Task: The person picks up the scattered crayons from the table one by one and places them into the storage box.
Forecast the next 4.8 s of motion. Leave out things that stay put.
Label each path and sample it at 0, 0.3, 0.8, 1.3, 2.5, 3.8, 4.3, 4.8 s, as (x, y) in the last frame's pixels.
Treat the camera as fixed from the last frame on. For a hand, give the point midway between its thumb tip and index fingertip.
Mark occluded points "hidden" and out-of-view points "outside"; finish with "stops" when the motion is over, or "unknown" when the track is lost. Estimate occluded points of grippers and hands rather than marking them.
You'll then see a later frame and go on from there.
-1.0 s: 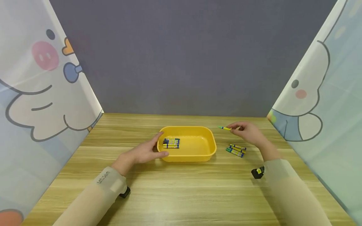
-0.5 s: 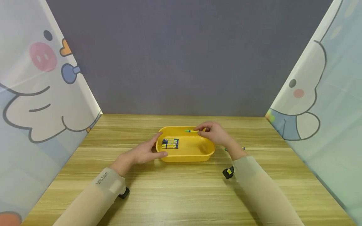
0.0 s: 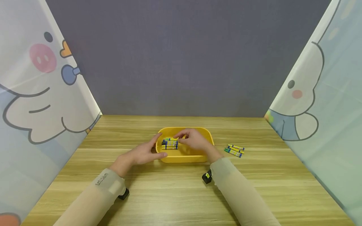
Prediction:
light green crayon: (171, 139) (169, 145) (169, 149) stops
pale yellow crayon: (236, 147) (236, 147) (236, 147) (236, 147) (236, 147) (227, 136) (204, 133) (178, 141)
right hand: (175, 141) (172, 147) (171, 153) (171, 150) (237, 146) (233, 139) (209, 136) (183, 143)

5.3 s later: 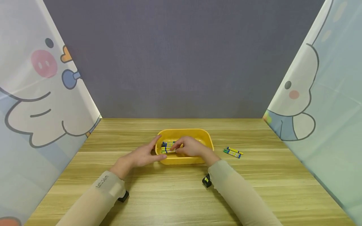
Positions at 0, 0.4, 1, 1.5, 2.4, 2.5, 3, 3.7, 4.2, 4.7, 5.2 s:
golden yellow crayon: (235, 151) (235, 151) (235, 151) (235, 151) (234, 150) (235, 150) (237, 149) (228, 136) (198, 133) (186, 135) (185, 139)
right hand: (172, 153) (171, 156) (171, 156) (184, 144) (237, 151) (238, 152) (242, 152) (231, 138) (201, 135) (188, 136) (186, 141)

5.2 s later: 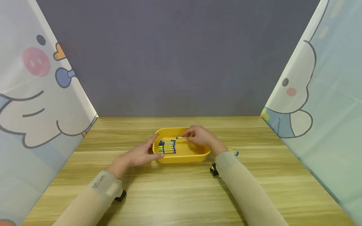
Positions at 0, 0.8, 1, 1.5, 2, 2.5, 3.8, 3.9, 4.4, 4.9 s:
blue-green crayon: (234, 151) (234, 151) (234, 151) (234, 151) (234, 151) (234, 151) (234, 149) (234, 149) (224, 138) (196, 132)
right hand: (184, 140) (185, 143) (185, 144) (185, 143) (184, 136) (207, 131) (237, 152) (238, 153) (227, 140) (201, 133)

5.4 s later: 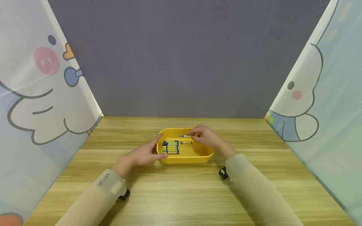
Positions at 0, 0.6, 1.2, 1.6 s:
blue-green crayon: (186, 136) (186, 142) (187, 145) (187, 146)
right hand: (189, 138) (188, 144) (189, 147) (189, 147)

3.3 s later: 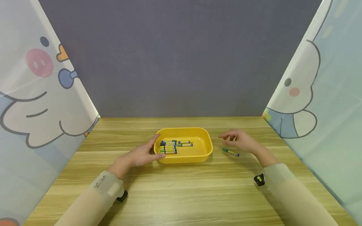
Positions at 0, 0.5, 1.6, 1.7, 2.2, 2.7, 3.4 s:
green crayon: (231, 153) (230, 152) (213, 133) (207, 133) (187, 137) (184, 141) (184, 148)
right hand: (222, 142) (234, 155) (217, 136) (211, 136) (190, 139) (186, 143) (186, 150)

